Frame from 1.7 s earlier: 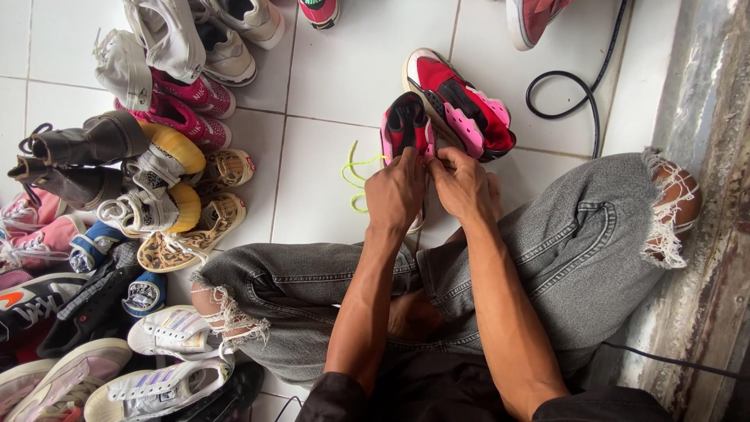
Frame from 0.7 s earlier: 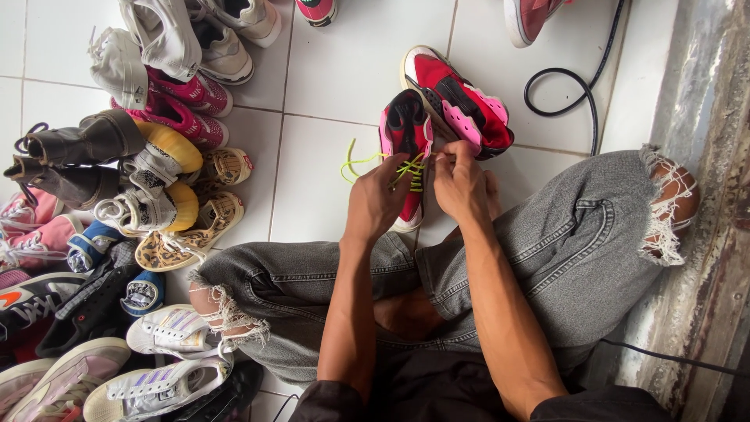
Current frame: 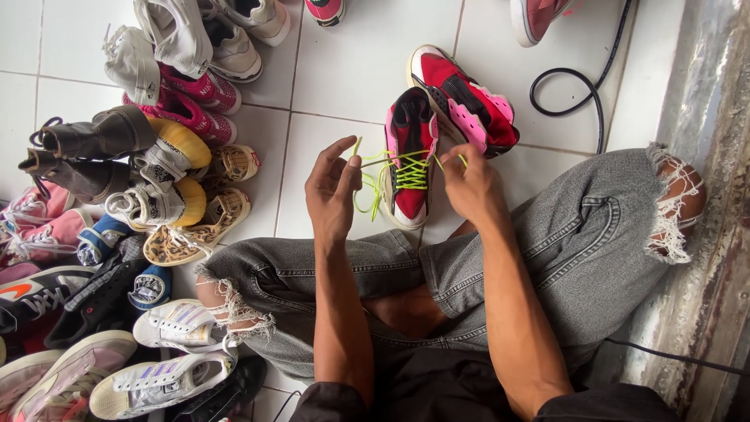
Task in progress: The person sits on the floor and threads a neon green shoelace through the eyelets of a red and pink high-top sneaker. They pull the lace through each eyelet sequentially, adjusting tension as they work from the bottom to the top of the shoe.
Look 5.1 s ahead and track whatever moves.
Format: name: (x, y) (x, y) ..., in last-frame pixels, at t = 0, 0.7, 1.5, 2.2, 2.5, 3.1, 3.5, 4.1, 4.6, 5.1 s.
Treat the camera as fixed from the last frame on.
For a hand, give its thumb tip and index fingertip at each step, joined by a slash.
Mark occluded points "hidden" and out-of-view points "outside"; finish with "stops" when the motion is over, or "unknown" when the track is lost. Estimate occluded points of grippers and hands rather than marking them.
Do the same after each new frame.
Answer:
left hand: (355, 159)/(352, 138) (365, 164)/(368, 145) (398, 168)/(400, 153) (378, 163)/(383, 144) (390, 160)/(391, 153) (392, 162)/(392, 155) (378, 155)/(381, 153) (385, 156)/(382, 148) (433, 189)/(436, 177) (381, 182)/(383, 175)
right hand: (440, 160)/(447, 158) (457, 142)/(468, 144) (454, 144)/(457, 159) (462, 138)/(464, 157) (434, 164)/(437, 163) (436, 154)/(434, 159) (442, 152)/(438, 160) (434, 166)/(434, 182) (442, 191)/(438, 205) (444, 182)/(436, 172)

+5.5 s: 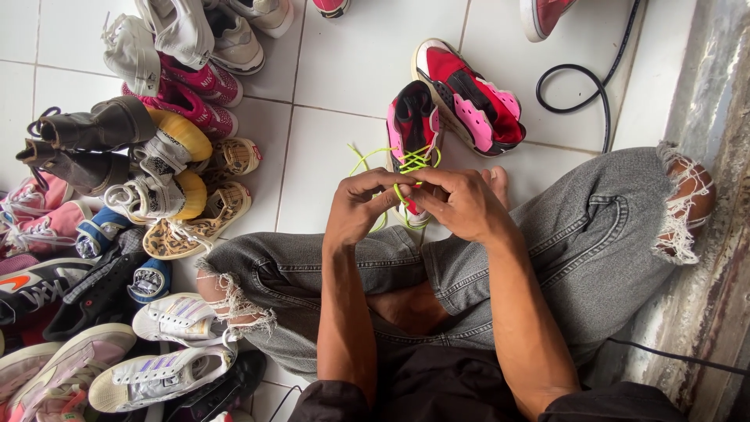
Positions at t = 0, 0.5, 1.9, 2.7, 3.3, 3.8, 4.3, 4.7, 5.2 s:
left hand: (412, 192)/(414, 182) (334, 164)/(346, 153) (438, 178)/(436, 173) (404, 154)/(399, 149) (401, 153)/(399, 149) (400, 153)/(396, 147) (400, 152)/(397, 146) (399, 152)/(396, 145) (393, 145)/(392, 141)
right hand: (415, 187)/(408, 172) (456, 179)/(458, 176) (435, 160)/(426, 154) (411, 147)/(412, 145) (409, 144)/(409, 142) (410, 146)/(408, 140) stops

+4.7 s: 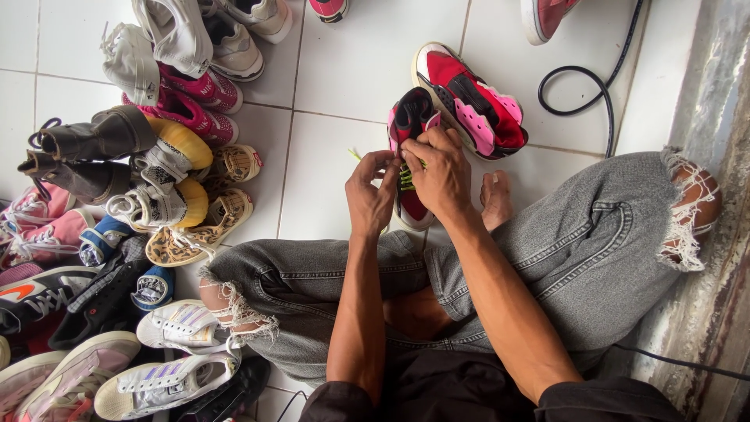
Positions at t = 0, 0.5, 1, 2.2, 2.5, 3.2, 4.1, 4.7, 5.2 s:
left hand: (398, 161)/(395, 153) (392, 153)/(391, 149) (377, 151)/(384, 152) (324, 166)/(327, 171) (389, 166)/(387, 164) (307, 165)/(317, 181) (385, 159)/(387, 153) (391, 155)/(391, 141) (396, 153)/(395, 147)
right hand: (405, 152)/(402, 147) (404, 153)/(401, 147) (408, 154)/(406, 145) (436, 161)/(437, 150) (436, 157)/(435, 156) (432, 160)/(429, 155) (427, 163)/(435, 156) (428, 157)/(437, 151) (429, 157)/(437, 151)

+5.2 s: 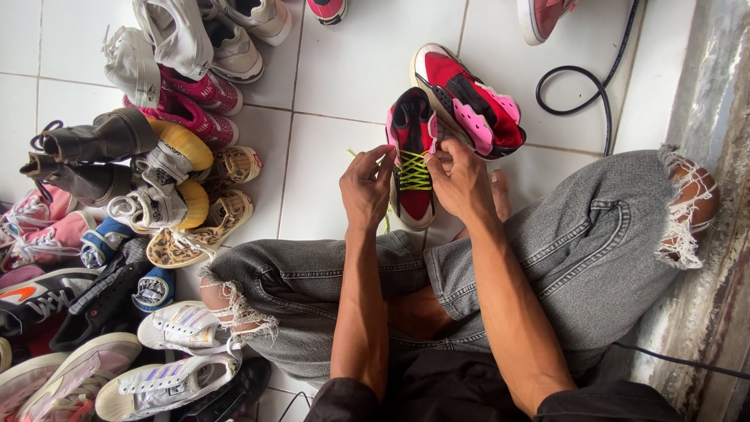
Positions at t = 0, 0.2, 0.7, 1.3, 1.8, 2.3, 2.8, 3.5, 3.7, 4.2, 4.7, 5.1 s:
left hand: (395, 155)/(394, 149) (377, 152)/(371, 139) (393, 168)/(391, 162) (422, 209)/(430, 206) (428, 188)/(432, 180) (424, 199)/(418, 178) (427, 210)/(433, 205) (371, 173)/(371, 172) (371, 173)/(372, 169) (350, 165)/(353, 177) (305, 174)/(299, 174) (429, 197)/(434, 189)
right hand: (427, 158)/(435, 153) (426, 159)/(435, 152) (430, 168)/(435, 167) (428, 173)/(422, 167) (457, 184)/(446, 180) (475, 180)/(464, 175) (474, 180)/(461, 176) (466, 165)/(460, 162) (462, 165)/(455, 162) (460, 165)/(452, 164) (475, 161)/(467, 159) (446, 185)/(436, 187)

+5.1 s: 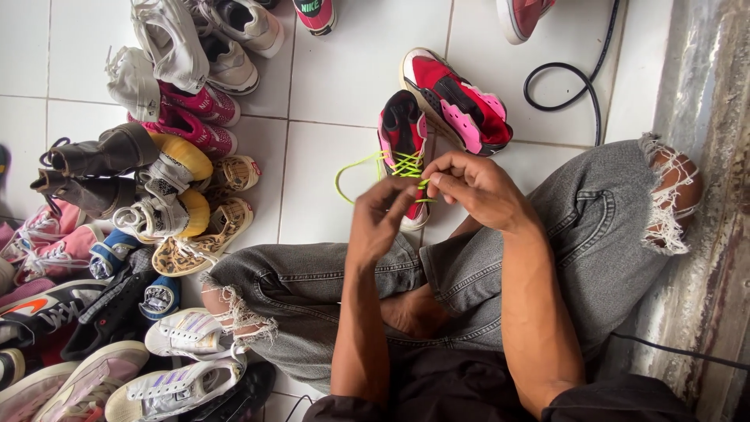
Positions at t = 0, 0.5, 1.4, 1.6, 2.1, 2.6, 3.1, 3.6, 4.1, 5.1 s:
neon green shoelace: (405, 169) (407, 167) (407, 164) (409, 164) (417, 172) (418, 174) (418, 174) (421, 175) (421, 175) (411, 169)
left hand: (417, 190)/(422, 182) (421, 191)/(424, 181) (422, 177)/(422, 173) (423, 180)/(421, 171) (408, 154)/(410, 152) (414, 153)/(416, 147) (413, 150)/(416, 143) (415, 149)/(419, 142) (419, 148)/(421, 140) (347, 171)/(349, 157)
right hand: (433, 178)/(424, 180) (431, 181)/(426, 176) (436, 168)/(432, 164) (435, 170)/(431, 165) (436, 161)/(433, 142) (431, 159)/(430, 142) (433, 161)/(430, 143) (432, 162)/(430, 143) (432, 162)/(429, 143) (466, 135)/(466, 142)

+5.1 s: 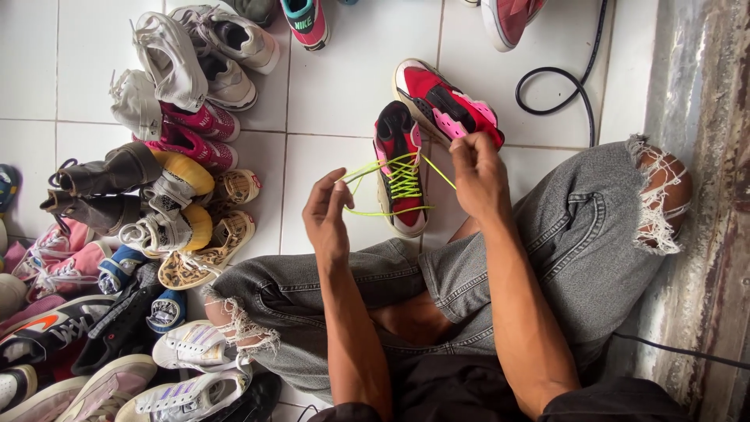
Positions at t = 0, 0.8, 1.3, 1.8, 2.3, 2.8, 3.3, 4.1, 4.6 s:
neon green shoelace: (403, 179) (404, 180) (401, 182) (402, 180) (400, 183) (398, 183) (401, 179) (399, 184) (396, 204)
left hand: (339, 184)/(342, 170) (394, 201)/(394, 181) (381, 192)/(386, 174) (380, 169)/(380, 164) (366, 167)/(371, 166) (360, 171)/(366, 169) (290, 182)/(289, 181) (401, 195)/(405, 184) (359, 221)/(365, 209)
right hand: (455, 144)/(457, 151) (432, 154)/(452, 149) (445, 144)/(430, 146) (424, 163)/(440, 160) (421, 165)/(420, 163) (421, 164)/(414, 160) (438, 162)/(436, 153) (466, 168)/(448, 164) (425, 199)/(409, 183)

